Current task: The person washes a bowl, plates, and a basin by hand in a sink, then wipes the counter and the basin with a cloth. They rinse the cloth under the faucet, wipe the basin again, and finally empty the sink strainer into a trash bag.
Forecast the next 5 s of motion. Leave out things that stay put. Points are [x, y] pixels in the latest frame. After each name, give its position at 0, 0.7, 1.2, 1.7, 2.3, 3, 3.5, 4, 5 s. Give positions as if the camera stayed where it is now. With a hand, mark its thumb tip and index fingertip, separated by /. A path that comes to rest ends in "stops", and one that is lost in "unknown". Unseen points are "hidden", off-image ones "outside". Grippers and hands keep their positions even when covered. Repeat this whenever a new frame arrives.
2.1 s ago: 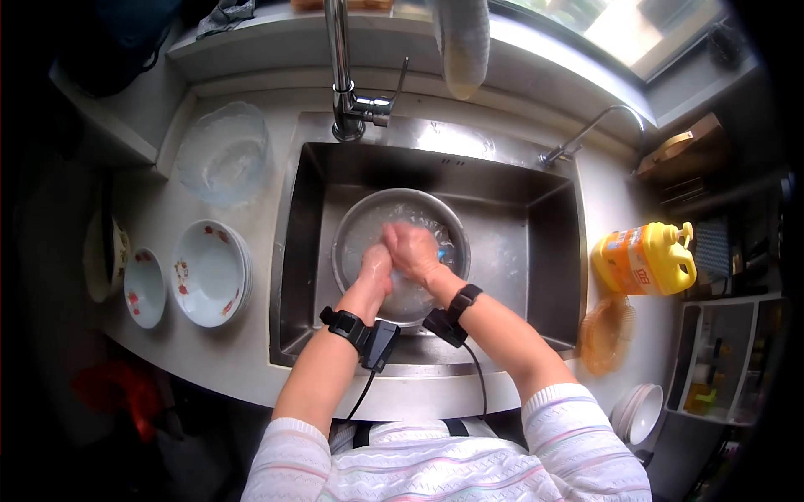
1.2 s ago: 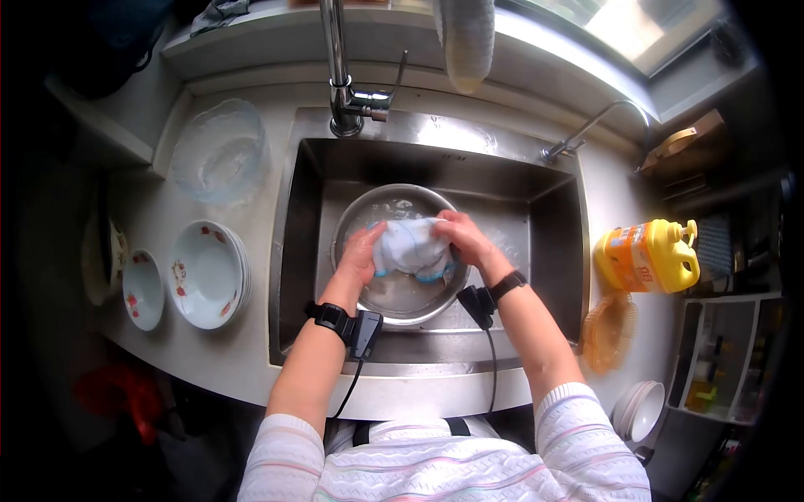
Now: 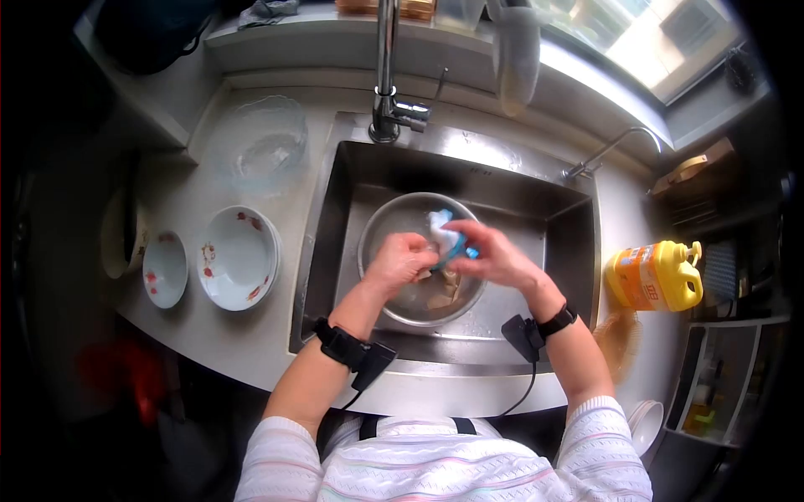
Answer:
blue and white cloth: [446, 240] [431, 244] [412, 289] [429, 254] [415, 233] [441, 269] [443, 242] [622, 199] [620, 197]
beige cloth: [443, 290] [397, 283] [438, 318] [510, 283] hidden hidden hidden [463, 255] [434, 268]
left hand: [437, 255]/[435, 255] [398, 239]/[408, 242] [412, 248]/[427, 258] [426, 234]/[450, 236] [455, 281]/[455, 257] [484, 291]/[485, 278] [469, 288]/[456, 265] [439, 284]/[444, 265] [413, 245]/[411, 241]
right hand: [451, 262]/[447, 226] [426, 255]/[427, 242] [442, 314]/[428, 301] [483, 235]/[463, 226] [439, 245]/[450, 235] [458, 254]/[460, 251] [458, 247]/[468, 243] [639, 213]/[630, 213] [433, 238]/[437, 241]

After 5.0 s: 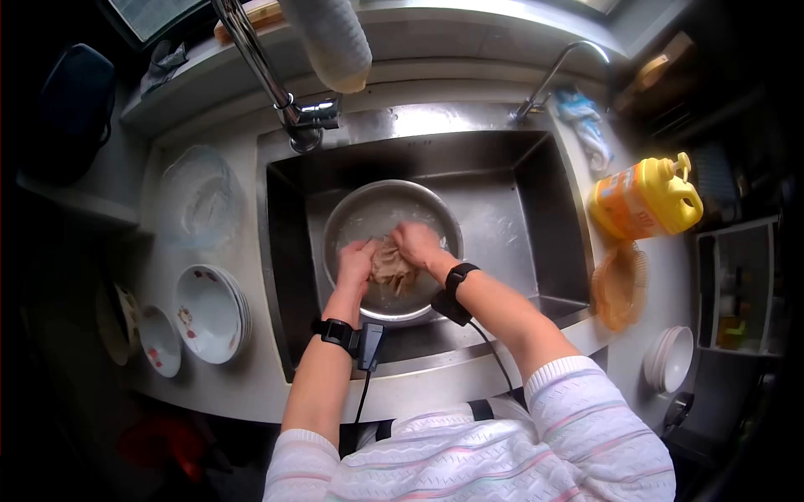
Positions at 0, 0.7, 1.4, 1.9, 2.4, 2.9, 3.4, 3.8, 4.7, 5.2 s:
beige cloth: [391, 264] [381, 243] [426, 231] [418, 264] [408, 261] [384, 281] [440, 266] [553, 243] [650, 214] [520, 247]
left hand: [374, 240]/[373, 236] [357, 232]/[355, 225] [356, 219]/[354, 220] [403, 239]/[400, 243] [379, 258]/[383, 241] [376, 220]/[380, 206] [405, 234]/[433, 235] [541, 218]/[554, 210] [639, 178]/[657, 181] [503, 233]/[512, 226]
right hand: [391, 228]/[397, 228] [413, 229]/[411, 223] [439, 201]/[438, 198] [430, 226]/[431, 218] [439, 235]/[435, 232] [410, 279]/[396, 268] [469, 228]/[446, 225] [708, 177]/[693, 164] [683, 124]/[669, 124] [545, 206]/[531, 212]

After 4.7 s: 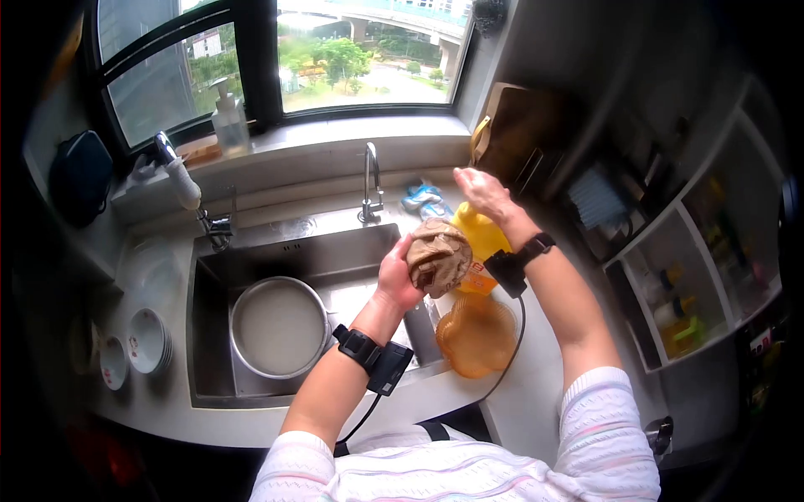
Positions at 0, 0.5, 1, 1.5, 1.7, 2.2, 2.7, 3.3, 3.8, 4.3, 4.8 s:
beige cloth: [438, 256] [338, 307] [303, 338] [286, 334] [298, 327] [274, 347] [286, 330] [304, 341] [296, 326] [293, 316] [295, 347]
left hand: [410, 229]/[439, 226] [310, 292]/[325, 290] [288, 317]/[297, 317] [265, 306]/[281, 313] [276, 310]/[287, 313] [277, 317]/[291, 324] [259, 297]/[264, 297] [284, 315]/[296, 318] [277, 311]/[281, 310] [275, 315]/[285, 307] [285, 326]/[291, 328]
right hand: [457, 167]/[461, 174] [358, 275]/[353, 282] [291, 311]/[300, 319] [283, 326]/[291, 327] [295, 311]/[295, 305] [256, 327]/[268, 330] [294, 341]/[294, 337] [289, 311]/[298, 317] [299, 292]/[302, 303] [306, 293]/[305, 295] [274, 310]/[285, 318]

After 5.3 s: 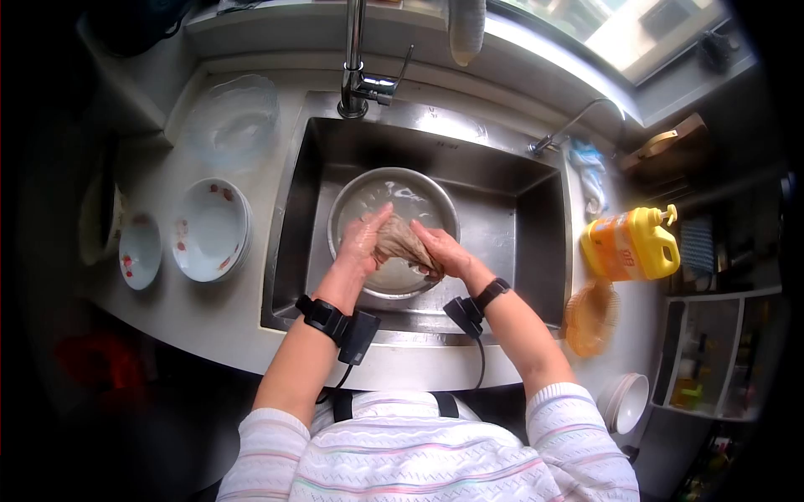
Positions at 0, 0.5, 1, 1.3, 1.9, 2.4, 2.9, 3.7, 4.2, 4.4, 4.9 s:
beige cloth: [402, 245] [397, 248] [398, 249] [401, 247] [382, 238] [387, 231] [379, 255] [387, 240] [377, 255] [386, 232] [374, 241]
left hand: [389, 205]/[391, 211] [383, 212]/[389, 209] [389, 223]/[397, 227] [386, 220]/[393, 225] [373, 214]/[380, 221] [372, 219]/[370, 215] [373, 225]/[379, 229] [376, 227]/[374, 221] [370, 223]/[376, 222] [367, 216]/[367, 212] [364, 217]/[378, 226]
right hand: [412, 221]/[404, 243] [412, 207]/[394, 212] [396, 211]/[400, 221] [395, 212]/[400, 219] [384, 225]/[381, 223] [402, 215]/[407, 216] [365, 220]/[364, 224] [405, 233]/[406, 227] [365, 213]/[373, 223] [406, 209]/[413, 212] [372, 232]/[365, 228]

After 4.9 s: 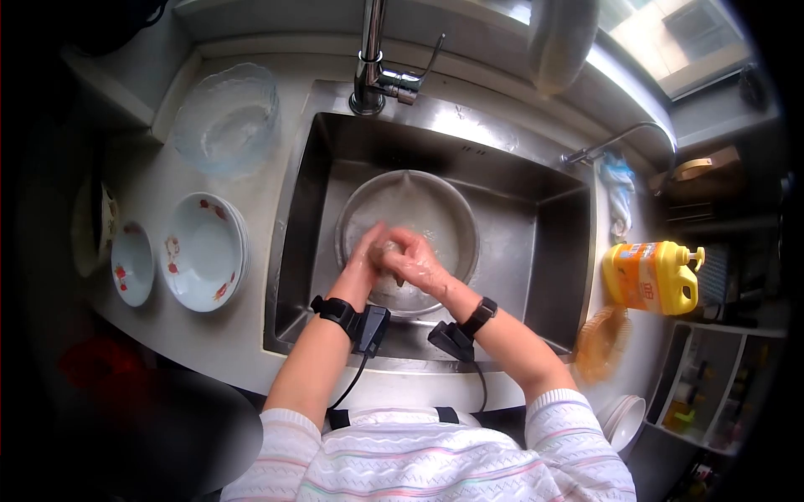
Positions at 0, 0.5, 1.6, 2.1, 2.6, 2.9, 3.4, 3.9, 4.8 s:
beige cloth: [387, 256] [395, 236] [401, 258] [433, 268] [414, 316] hidden hidden hidden [543, 340]
left hand: [376, 224]/[391, 234] [393, 232]/[380, 228] [395, 230]/[410, 239] [442, 256]/[449, 255] [432, 306]/[442, 293] [435, 318]/[452, 301] [429, 298]/[428, 286] [449, 318]/[449, 313] [346, 260]/[334, 244]
right hand: [387, 253]/[378, 247] [422, 255]/[419, 248] [417, 266]/[401, 251] [439, 248]/[428, 243] [430, 318]/[402, 275] [430, 305]/[418, 270] [424, 295]/[429, 282] [451, 307]/[457, 286] [546, 348]/[556, 343]

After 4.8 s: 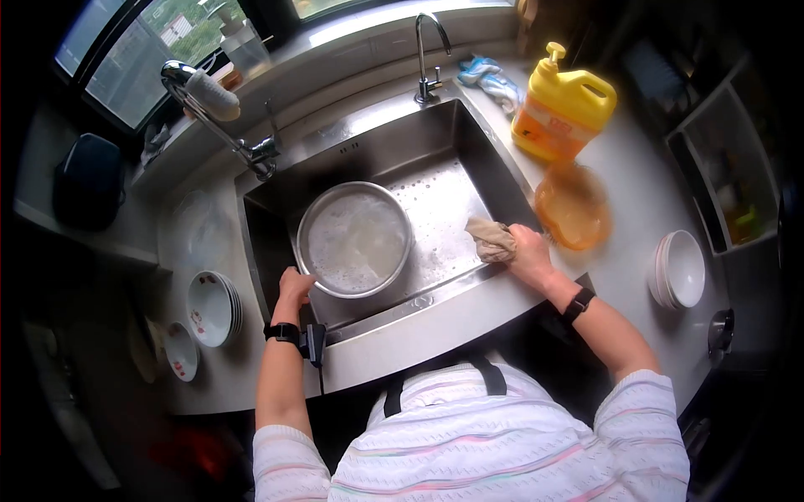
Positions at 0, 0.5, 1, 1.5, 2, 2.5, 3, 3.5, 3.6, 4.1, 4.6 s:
beige cloth: [491, 240] [487, 241] [486, 240] [486, 241] [485, 240] [486, 242] [488, 243] [488, 241] [488, 241] [436, 189] [275, 152]
stainless steel basin: [354, 240] [361, 226] [366, 229] [388, 220] [400, 202] [400, 186] [421, 205] [392, 171] [386, 180] [343, 235] [356, 242]
left hand: [310, 275]/[301, 271] [330, 255]/[329, 257] [341, 266]/[338, 265] [350, 242]/[351, 242] [359, 228]/[357, 182] [358, 214]/[356, 200] [383, 226]/[384, 226] [334, 189]/[325, 156] [331, 192]/[317, 163] [309, 284]/[311, 279] [317, 284]/[320, 277]
right hand: [500, 244]/[507, 234] [499, 248]/[507, 235] [504, 249]/[507, 239] [504, 249]/[507, 238] [505, 250]/[506, 237] [502, 250]/[506, 237] [499, 249]/[505, 236] [500, 248]/[504, 236] [498, 248]/[504, 235] [450, 193]/[444, 176] [279, 139]/[259, 131]

